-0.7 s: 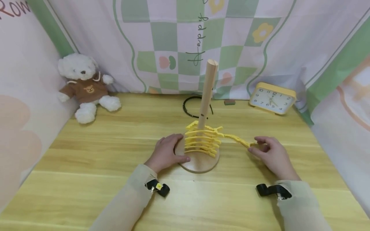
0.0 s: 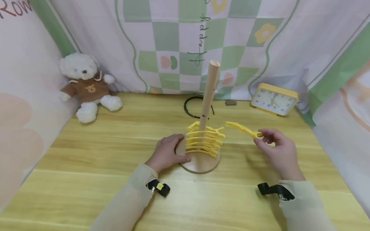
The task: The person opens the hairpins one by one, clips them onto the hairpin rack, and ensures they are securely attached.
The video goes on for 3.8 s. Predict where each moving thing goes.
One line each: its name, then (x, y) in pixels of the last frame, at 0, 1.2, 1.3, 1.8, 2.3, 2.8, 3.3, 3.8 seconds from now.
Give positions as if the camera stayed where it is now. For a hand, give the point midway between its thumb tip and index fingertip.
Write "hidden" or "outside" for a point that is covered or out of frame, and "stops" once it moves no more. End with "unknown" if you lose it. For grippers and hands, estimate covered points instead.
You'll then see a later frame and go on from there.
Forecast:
yellow hairpin: (243, 129) (225, 125) (222, 125) (214, 123) (207, 122) stops
right hand: (265, 135) (246, 133) (243, 132) (237, 130) (229, 129) (229, 127) stops

